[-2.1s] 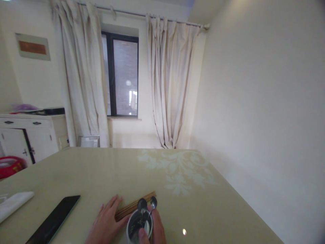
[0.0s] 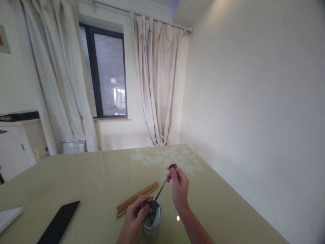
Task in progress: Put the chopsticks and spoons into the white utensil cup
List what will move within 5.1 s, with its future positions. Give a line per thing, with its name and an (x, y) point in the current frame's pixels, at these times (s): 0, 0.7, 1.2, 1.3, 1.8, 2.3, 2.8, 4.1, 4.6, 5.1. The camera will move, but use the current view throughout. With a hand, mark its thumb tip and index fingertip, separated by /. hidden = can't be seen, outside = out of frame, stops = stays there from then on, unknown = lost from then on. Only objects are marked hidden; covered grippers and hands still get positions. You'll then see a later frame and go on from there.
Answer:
white utensil cup: (151, 224) (151, 224) (151, 224) (151, 224) (151, 224) (151, 221) (153, 223) (155, 195) (155, 188) (155, 187)
small metal spoon: (165, 183) (141, 187) (139, 189) (137, 192) stops
large metal spoon: (151, 209) (144, 205) (123, 197) (125, 191) (135, 186) (133, 188) stops
white ceramic soup spoon: (157, 216) (157, 216) (157, 216) (157, 216) (157, 216) (154, 215) (155, 208) (125, 182) (129, 183) (129, 182)
left hand: (149, 203)/(152, 203) (140, 198)/(142, 199) (124, 189)/(127, 189) (129, 186)/(130, 188) (136, 184)/(136, 186) (146, 203)/(148, 197) (148, 203)/(153, 202) (118, 184)/(121, 184) (121, 183)/(124, 184) (120, 184)/(120, 181)
right hand: (172, 169)/(167, 174) (150, 175)/(151, 177) (152, 181)/(151, 181) (158, 183)/(156, 185) (165, 191)/(159, 196) (150, 201)/(151, 200) (159, 191)/(157, 195) (152, 198)/(160, 180) (151, 197)/(161, 176) (153, 197)/(159, 178)

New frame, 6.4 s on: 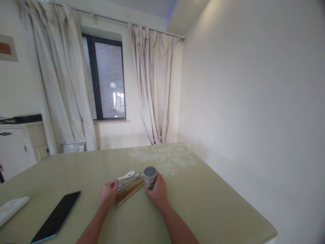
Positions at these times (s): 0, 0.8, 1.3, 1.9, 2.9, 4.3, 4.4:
white utensil cup: (150, 178) (150, 177) (150, 177) hidden (152, 181) (154, 184) (153, 186)
left hand: (117, 179)/(118, 189) (116, 180)/(116, 190) (114, 180)/(116, 186) (135, 191)/(135, 187) (134, 193)/(135, 196) (150, 192)/(146, 177) (152, 195)/(149, 179)

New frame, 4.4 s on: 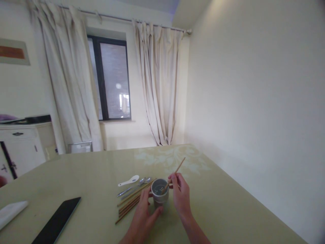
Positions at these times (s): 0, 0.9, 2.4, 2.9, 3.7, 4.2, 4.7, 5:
white utensil cup: (160, 195) (161, 213) stops
wooden chopstick: (174, 174) (162, 186) stops
wooden chopstick: hidden hidden (159, 185) (185, 172) (171, 180) (164, 185) stops
wooden chopstick: hidden hidden hidden hidden hidden (149, 185) (157, 188) (162, 184)
left hand: (159, 205)/(155, 185) (143, 207)/(149, 197) (149, 195)/(152, 195) (137, 199)/(140, 200) (138, 199)/(140, 202) (140, 195)/(142, 196) (150, 197)/(152, 195) (147, 196)/(151, 195)
right hand: (172, 174)/(168, 180) (160, 184)/(161, 188) (163, 180)/(162, 185) (188, 169)/(188, 167) (172, 175)/(169, 175) (164, 180)/(165, 190) (160, 183)/(159, 191) (166, 177)/(166, 180)

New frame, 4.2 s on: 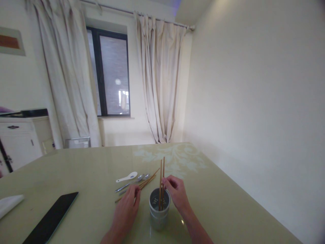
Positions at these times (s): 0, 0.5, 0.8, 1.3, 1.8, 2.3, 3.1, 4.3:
wooden chopstick: (147, 182) (156, 184) (160, 180) (177, 175) (165, 184) hidden hidden hidden
wooden chopstick: hidden hidden hidden hidden hidden (153, 188) (177, 175) hidden
left hand: (138, 191)/(140, 192) (148, 193)/(150, 192) (145, 192)/(149, 191) (133, 195)/(135, 196) (134, 196)/(135, 199) (149, 193)/(148, 197) (131, 194)/(132, 194) (143, 191)/(146, 194)
right hand: (163, 177)/(163, 187) (158, 180)/(157, 188) (165, 174)/(164, 177) (183, 167)/(181, 169) (166, 174)/(166, 183) (156, 184)/(156, 190) (182, 167)/(180, 169) (172, 171)/(171, 174)

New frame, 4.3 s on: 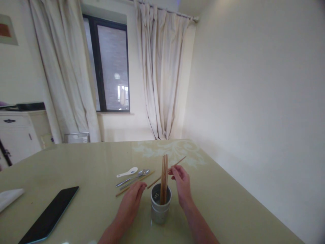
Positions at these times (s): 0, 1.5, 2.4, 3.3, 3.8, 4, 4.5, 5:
small metal spoon: (136, 179) (136, 179) (136, 179) (136, 179) (136, 179) (136, 179) (139, 179) (149, 181)
wooden chopstick: (135, 184) (154, 184) (170, 178) hidden hidden hidden hidden hidden
left hand: (144, 186)/(147, 189) (150, 188)/(152, 187) (158, 203)/(163, 190) (147, 190)/(154, 182) (129, 188)/(131, 178) (127, 187)/(131, 180) (132, 187)/(135, 189) (145, 184)/(146, 185)
right hand: (173, 167)/(171, 170) (159, 177)/(159, 179) (170, 171)/(169, 172) (170, 171)/(165, 185) (171, 169)/(161, 186) (171, 170)/(160, 184) (170, 170)/(160, 184) (161, 175)/(161, 180)

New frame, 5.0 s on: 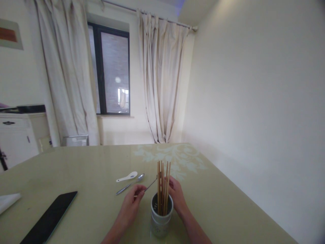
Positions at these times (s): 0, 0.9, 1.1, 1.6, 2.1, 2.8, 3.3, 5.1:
small metal spoon: (150, 186) (172, 185) (160, 191) (157, 187) stops
large metal spoon: (132, 184) (132, 184) (132, 184) (132, 184) (149, 185) (186, 179) (169, 192) (168, 193)
white ceramic soup spoon: (128, 177) (128, 177) (128, 177) (128, 177) (128, 177) (128, 177) (128, 177) (149, 184)
left hand: (145, 189)/(146, 190) (154, 198)/(157, 194) (154, 200)/(158, 197) (131, 192)/(133, 186) (141, 193)/(143, 194) (157, 204)/(159, 192) (145, 193)/(152, 187) (140, 186)/(142, 189)
right hand: (161, 180)/(162, 185) (178, 172)/(174, 174) (159, 185)/(158, 184) (176, 172)/(173, 179) (157, 185)/(157, 190) (197, 169)/(195, 174) (172, 182)/(171, 191) (159, 182)/(161, 193)

